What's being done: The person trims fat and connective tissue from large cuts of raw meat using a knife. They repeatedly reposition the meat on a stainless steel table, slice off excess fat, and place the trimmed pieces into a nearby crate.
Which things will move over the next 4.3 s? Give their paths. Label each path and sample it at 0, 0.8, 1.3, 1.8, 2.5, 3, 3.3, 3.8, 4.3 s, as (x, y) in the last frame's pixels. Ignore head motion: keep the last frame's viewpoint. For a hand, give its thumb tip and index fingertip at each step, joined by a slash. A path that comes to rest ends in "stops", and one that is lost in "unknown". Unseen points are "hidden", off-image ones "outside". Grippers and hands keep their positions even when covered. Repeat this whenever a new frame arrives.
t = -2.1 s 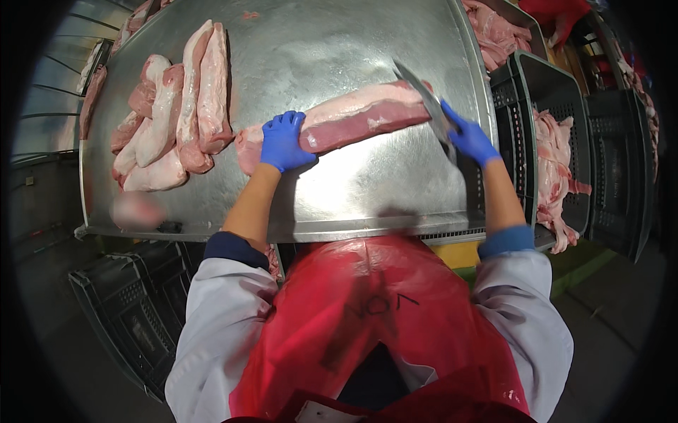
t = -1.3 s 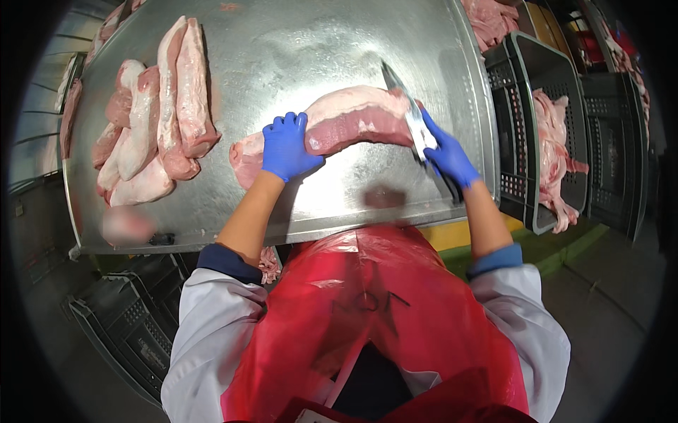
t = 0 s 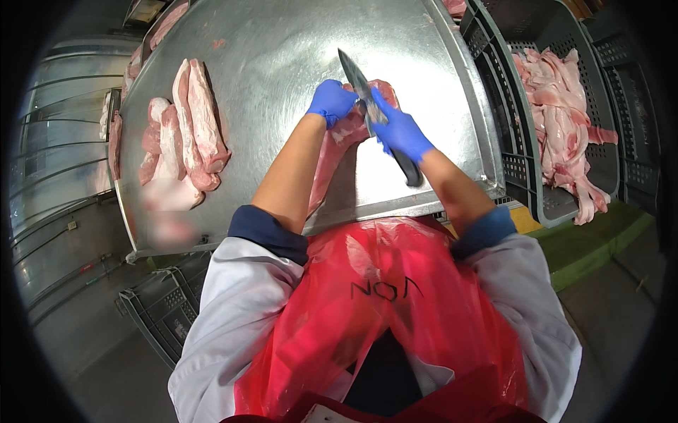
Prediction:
large black-handled knife: (373, 112) (365, 151) (348, 134) (342, 152) (345, 110) (354, 135) (339, 123) (347, 165) (391, 173)
pork loin with a fat edge: (339, 135) (325, 147) (320, 147) (313, 154) (319, 152) (314, 154) (313, 150) stops
wide strip of pork fat: hidden (322, 96) (317, 99) (296, 103) hidden hidden hidden hidden hidden
left hand: (354, 94)/(346, 99) (326, 69)/(324, 76) (315, 63)/(316, 72) (275, 70)/(282, 74) (288, 173)/(275, 150) (306, 193)/(282, 169) (308, 189)/(283, 167) (309, 185)/(284, 166) (276, 169)/(265, 164)
right hand: (380, 130)/(377, 95) (364, 154)/(353, 118) (350, 141)/(337, 107) (351, 159)/(335, 129) (354, 122)/(342, 91) (364, 147)/(350, 112) (350, 142)/(340, 109) (348, 164)/(335, 132) (414, 198)/(394, 159)

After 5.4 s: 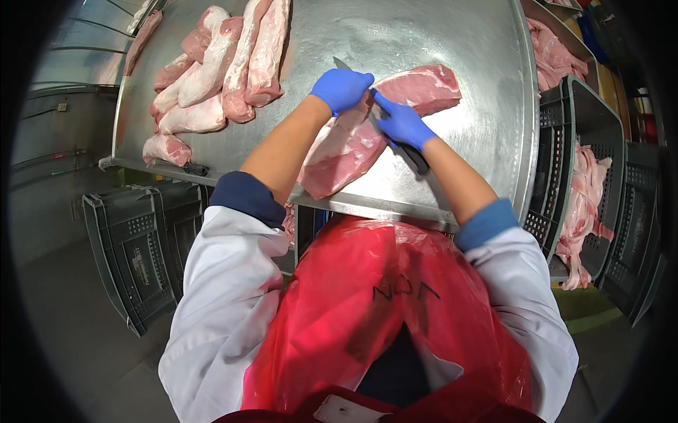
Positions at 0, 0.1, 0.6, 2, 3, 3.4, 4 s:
large black-handled knife: (379, 116) (383, 133) (384, 149) (337, 161) (332, 200) (463, 78) (456, 89)
pork loin with a fat edge: (368, 127) (363, 128) (363, 123) (364, 121) (361, 125) (361, 125) (404, 107)
wide strip of pork fat: (350, 116) (344, 116) (338, 118) (307, 150) (195, 218) (234, 227) hidden
left hand: (360, 92)/(360, 88) (354, 89)/(354, 85) (341, 88)/(340, 82) (304, 123)/(300, 111) (162, 222)/(160, 212) (227, 230)/(223, 221) (418, 76)/(411, 68)
right hand: (383, 121)/(376, 90) (388, 136)/(377, 106) (389, 157)/(373, 124) (343, 165)/(328, 135) (354, 206)/(335, 175) (463, 86)/(469, 58) (450, 94)/(468, 74)

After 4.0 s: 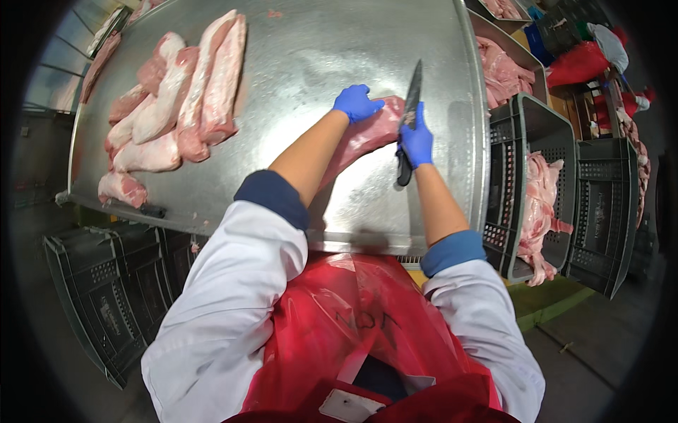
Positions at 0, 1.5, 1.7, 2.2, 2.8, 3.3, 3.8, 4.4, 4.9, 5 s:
large black-handled knife: (410, 118) (394, 157) (376, 133) (348, 160) (335, 131) (309, 174) (299, 225) (271, 194) (377, 115) (386, 141)
pork loin with a fat edge: (358, 137) (343, 147) (342, 146) (329, 155) (319, 162) (321, 163) (298, 170) (298, 171) (299, 172) (311, 172)
thin strip of pork trimming: hidden hidden (383, 105) (342, 101) (280, 146) (280, 155) (231, 161) (145, 256) hidden hidden
left hand: (373, 108)/(366, 99) (376, 102)/(373, 101) (385, 101)/(381, 100) (358, 63)/(355, 68) (299, 140)/(301, 131) (285, 123)/(287, 119) (222, 128)/(224, 122) (130, 275)/(132, 274) (283, 200)/(281, 181) (282, 186)/(281, 171)
right hand: (405, 123)/(422, 103) (399, 166)/(392, 132) (380, 144)/(377, 117) (356, 174)/(349, 140) (335, 142)/(341, 113) (311, 183)/(305, 149) (306, 228)/(292, 194) (291, 205)/(271, 175) (383, 127)/(379, 97) (392, 146)/(385, 115)

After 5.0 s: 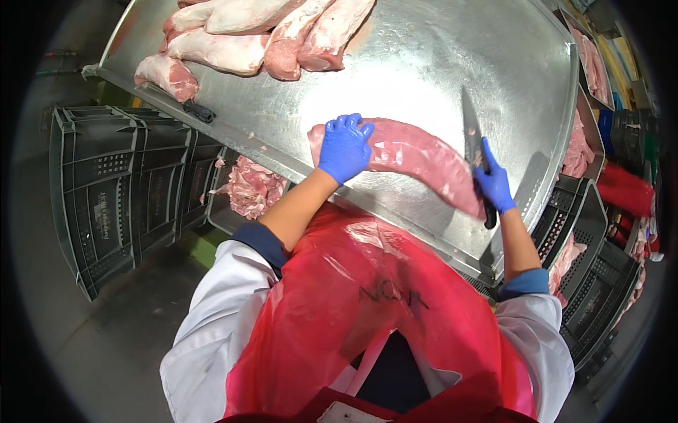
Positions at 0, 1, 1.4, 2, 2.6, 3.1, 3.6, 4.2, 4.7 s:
large black-handled knife: (476, 153) (491, 160) (491, 166) (480, 146) (504, 226) (458, 198) (448, 254) (454, 157) (432, 202)
pork loin with a fat edge: (408, 151) (412, 153) (416, 153) (424, 154) (421, 162) (413, 162) (413, 162) (421, 161) (424, 165)
left hand: (365, 147)/(369, 132) (361, 111)/(361, 96) (409, 173)/(421, 133) (382, 184)/(390, 135) (456, 135)/(463, 126) (271, 177)/(269, 175) (332, 149)/(332, 131) (444, 127)/(441, 128) (451, 113)/(445, 113)
right hand: (478, 160)/(485, 130) (501, 182)/(497, 151) (482, 182)/(495, 153) (480, 158)/(492, 131) (490, 238)/(512, 214) (456, 207)/(473, 181) (447, 273)/(465, 238) (451, 163)/(469, 144) (437, 210)/(450, 177)

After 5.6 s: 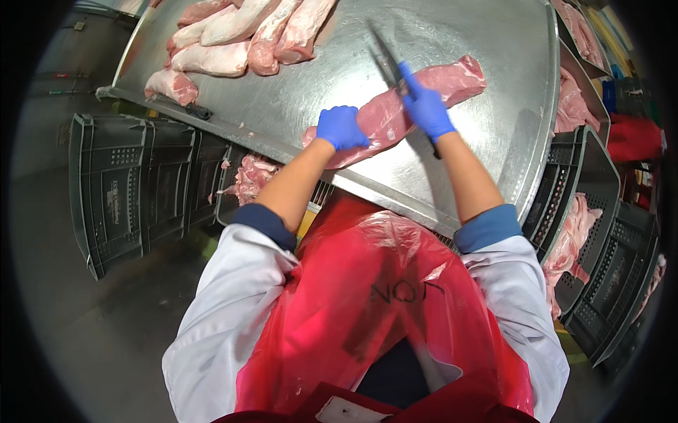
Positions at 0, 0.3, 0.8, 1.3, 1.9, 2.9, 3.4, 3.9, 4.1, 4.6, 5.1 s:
large black-handled knife: (403, 87) (418, 165) (470, 198) (479, 221) (480, 205) (485, 143) (483, 60) (476, 64) (459, 102) (441, 213) (491, 245)
pork loin with a fat edge: (390, 114) (437, 94) (437, 94) (443, 102) hidden hidden hidden hidden hidden hidden hidden
cut half of pork loin: hidden (334, 96) (559, 33) hidden hidden hidden hidden hidden hidden hidden hidden
long fat-covered pork loin: (304, 23) (304, 23) (304, 23) (304, 23) (320, 13) (424, 77) (431, 82) (431, 83) (428, 85) (428, 84) (415, 98)
left hand: (366, 143)/(352, 120) (339, 105)/(322, 93) (511, 24)/(502, 13) (459, 98)/(456, 88) (330, 19)/outside (448, 62)/(442, 29) (455, 66)/(461, 40) (458, 63)/(461, 37) (456, 60)/(457, 35) (459, 82)/(445, 39) (422, 70)/(425, 74)
right hand: (409, 96)/(405, 70) (432, 182)/(423, 149) (468, 222)/(484, 191) (469, 245)/(491, 220) (470, 233)/(492, 206) (476, 151)/(496, 137) (482, 58)/(497, 44) (474, 68)/(485, 50) (459, 100)/(471, 79) (441, 234)/(456, 198) (480, 260)/(505, 240)

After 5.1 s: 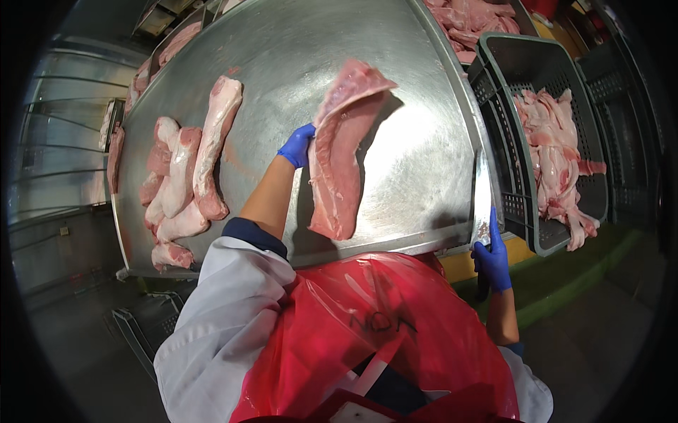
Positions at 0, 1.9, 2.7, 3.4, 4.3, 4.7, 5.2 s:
large black-handled knife: (482, 224) (361, 175) (331, 242) (380, 120) (484, 176) (480, 187) (419, 143)
long fat-covered pork loin: (339, 148) (336, 166) (338, 171) (338, 171) (332, 156) (341, 146) (338, 128)
thick strip of meaty trimming: hidden (315, 108) (190, 240) (266, 313) hidden hidden hidden
left hand: (319, 130)/(328, 126) (326, 74)/(328, 67) (143, 245)/(138, 220) (264, 308)/(251, 300) (343, 209)/(348, 200) (376, 176)/(380, 167) (380, 128)/(379, 125)
right hand: (479, 245)/(493, 208) (375, 179)/(345, 157) (354, 243)/(320, 231) (374, 127)/(382, 94) (477, 186)/(494, 156) (474, 208)/(494, 176) (418, 156)/(430, 121)

